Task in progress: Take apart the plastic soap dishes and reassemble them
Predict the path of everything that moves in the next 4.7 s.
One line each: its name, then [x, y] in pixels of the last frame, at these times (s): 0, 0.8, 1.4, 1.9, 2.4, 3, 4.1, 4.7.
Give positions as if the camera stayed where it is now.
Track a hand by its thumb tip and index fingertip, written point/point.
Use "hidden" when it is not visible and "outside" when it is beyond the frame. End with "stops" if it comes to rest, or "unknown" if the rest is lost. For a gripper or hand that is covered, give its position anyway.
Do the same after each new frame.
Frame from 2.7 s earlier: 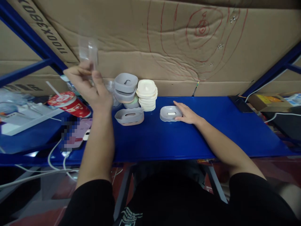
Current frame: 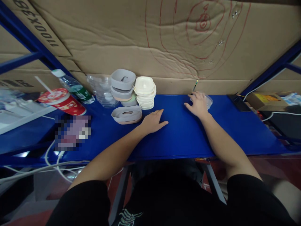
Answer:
grey soap dish: [206, 102] [219, 100] [227, 101] stops
clear plastic lid: [206, 100] [219, 98] [227, 100] stops
cream soap dish base: [144, 85] [144, 85] [144, 85] [144, 85] [145, 84] [139, 79] [140, 75] [174, 117]
left hand: [167, 122]/[163, 110] [167, 123]/[164, 113] [167, 122]/[165, 112] [152, 101]/[143, 88] [146, 99]/[143, 93] [145, 99]/[143, 95] [143, 96]/[142, 93] [161, 121]/[163, 120]
right hand: [183, 104]/[186, 95] [197, 95]/[199, 95] [201, 95]/[203, 93] [182, 106]/[181, 102] stops

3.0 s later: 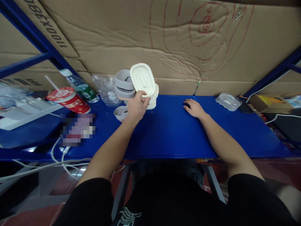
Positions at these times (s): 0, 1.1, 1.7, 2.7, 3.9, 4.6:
cream soap dish base: [142, 79] [143, 76] [175, 117] [172, 119] [172, 119] hidden
grey slotted soap dish tray: [122, 114] [122, 114] [122, 114] [116, 112] [168, 108] [174, 114]
left hand: [148, 99]/[145, 95] [146, 96]/[144, 93] [163, 120]/[164, 120] [141, 113]/[136, 107] [160, 105]/[159, 97] [166, 117]/[161, 114]
right hand: [184, 107]/[182, 103] [184, 107]/[183, 102] [183, 107]/[183, 102] [184, 107]/[183, 102] [177, 105]/[173, 102] [177, 107]/[176, 108]

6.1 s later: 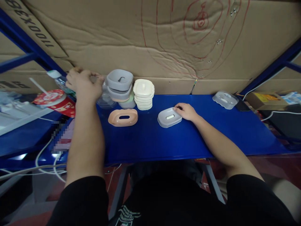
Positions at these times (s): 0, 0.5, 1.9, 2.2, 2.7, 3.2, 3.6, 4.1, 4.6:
grey slotted soap dish tray: [170, 117] [169, 117] [168, 118] [167, 116] [173, 105] [193, 103] [201, 101] [208, 100] [208, 100]
clear plastic lid: [96, 82] [146, 75] [168, 115] [167, 113] [173, 103] [193, 101] [201, 100] [208, 98] [208, 98]
left hand: [103, 81]/[96, 77] [140, 101]/[135, 98] [163, 113]/[159, 112] [161, 113]/[158, 111] [163, 115]/[157, 106] [164, 119]/[161, 111] [164, 121]/[161, 114] [160, 113]/[158, 105] [152, 106]/[143, 92]
right hand: [174, 108]/[174, 109] [173, 108]/[174, 107] [172, 124]/[168, 102] [170, 122]/[168, 99] [173, 111]/[175, 100] [172, 112]/[171, 104] [179, 102]/[182, 95] [185, 99]/[190, 94] [178, 106]/[180, 101]

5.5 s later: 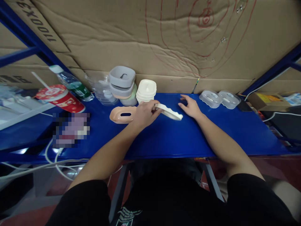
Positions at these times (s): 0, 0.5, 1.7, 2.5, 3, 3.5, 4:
cream soap dish base: [168, 112] [166, 121] [166, 121] [166, 126] hidden hidden hidden
pink slotted soap dish tray: [124, 115] [124, 115] [166, 109] [167, 116] [169, 115] [167, 113] [167, 112]
left hand: [159, 109]/[158, 105] [158, 112]/[149, 116] [160, 103]/[160, 95] [161, 113]/[157, 114] [164, 114]/[161, 109] [161, 114]/[159, 109] [104, 86]/[97, 77]
right hand: [178, 104]/[179, 96] [176, 108]/[174, 104] [171, 122]/[174, 92] [170, 129]/[164, 109] [173, 127]/[167, 108] [168, 124]/[165, 108] [168, 123]/[165, 108]

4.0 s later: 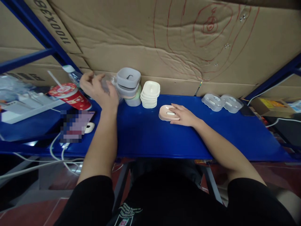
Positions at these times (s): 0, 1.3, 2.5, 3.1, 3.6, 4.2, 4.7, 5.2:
clear plastic lid: [104, 83] [106, 83] [105, 81] [92, 71] [120, 67] [172, 107] [170, 112] [170, 109]
left hand: [111, 86]/[105, 77] [115, 83]/[114, 93] [118, 90]/[90, 78] [101, 84]/[72, 77] [125, 90]/[99, 72] [159, 109]/[163, 109] [164, 118]/[168, 110] [164, 116]/[168, 110]
right hand: [170, 124]/[168, 109] [170, 123]/[168, 110] [170, 123]/[167, 110] [170, 123]/[168, 110] [175, 119]/[174, 96] [189, 105]/[172, 102] [175, 119]/[171, 106] [173, 119]/[171, 103]

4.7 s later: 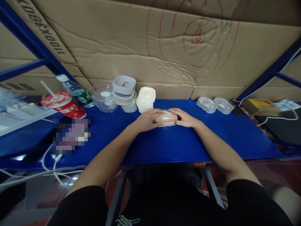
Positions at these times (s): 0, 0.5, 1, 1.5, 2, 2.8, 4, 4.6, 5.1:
pink slotted soap dish tray: [166, 119] [166, 116] [167, 116] [167, 115] [185, 104] [193, 102] [195, 105] stops
clear plastic lid: [166, 116] [166, 113] [167, 112] [167, 112] [185, 102] [193, 100] [195, 103] stops
cream soap dish base: [147, 94] [147, 94] [147, 94] [147, 94] [147, 94] [147, 94] [158, 95] [166, 118] [166, 118]
left hand: [161, 122]/[165, 115] [160, 120]/[164, 114] [158, 117]/[165, 112] [160, 121]/[163, 111] [162, 124]/[163, 115] [162, 124]/[163, 118] [149, 109]/[149, 104] [151, 113]/[156, 108] [132, 95]/[119, 84]
right hand: [172, 123]/[167, 110] [169, 123]/[167, 107] [170, 123]/[168, 107] [168, 125]/[167, 107] [178, 109]/[186, 99] [180, 108]/[183, 106] [176, 114]/[175, 109] stops

